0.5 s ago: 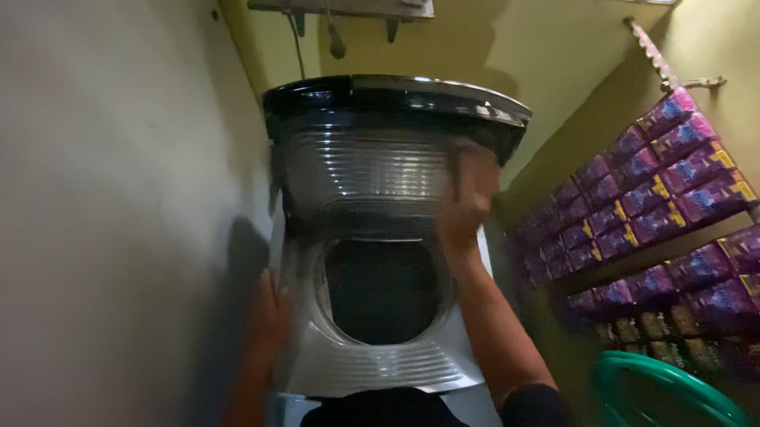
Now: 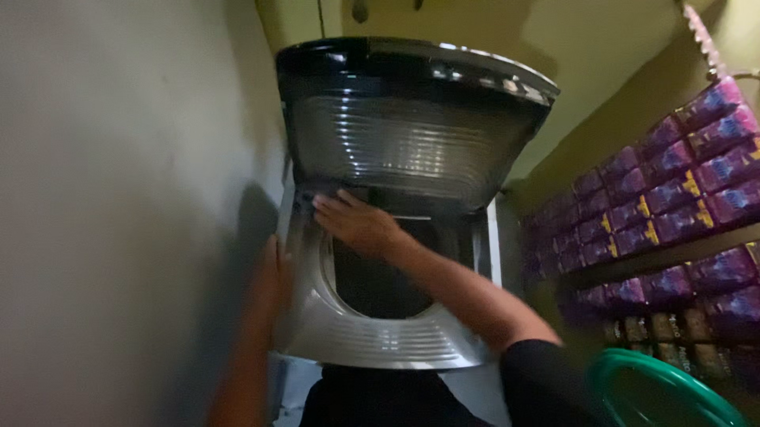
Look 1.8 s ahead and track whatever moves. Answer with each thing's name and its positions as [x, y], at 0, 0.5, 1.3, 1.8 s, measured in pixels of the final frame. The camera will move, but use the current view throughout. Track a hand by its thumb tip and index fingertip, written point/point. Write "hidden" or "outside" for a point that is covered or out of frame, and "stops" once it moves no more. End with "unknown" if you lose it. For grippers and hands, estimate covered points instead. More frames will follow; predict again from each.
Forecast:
dark gray cleaning cloth: [318, 198] [429, 309] [418, 308] [423, 311]
right hand: [342, 229]/[321, 214] [435, 334]/[418, 311] [420, 323]/[416, 311] [421, 344]/[419, 313]

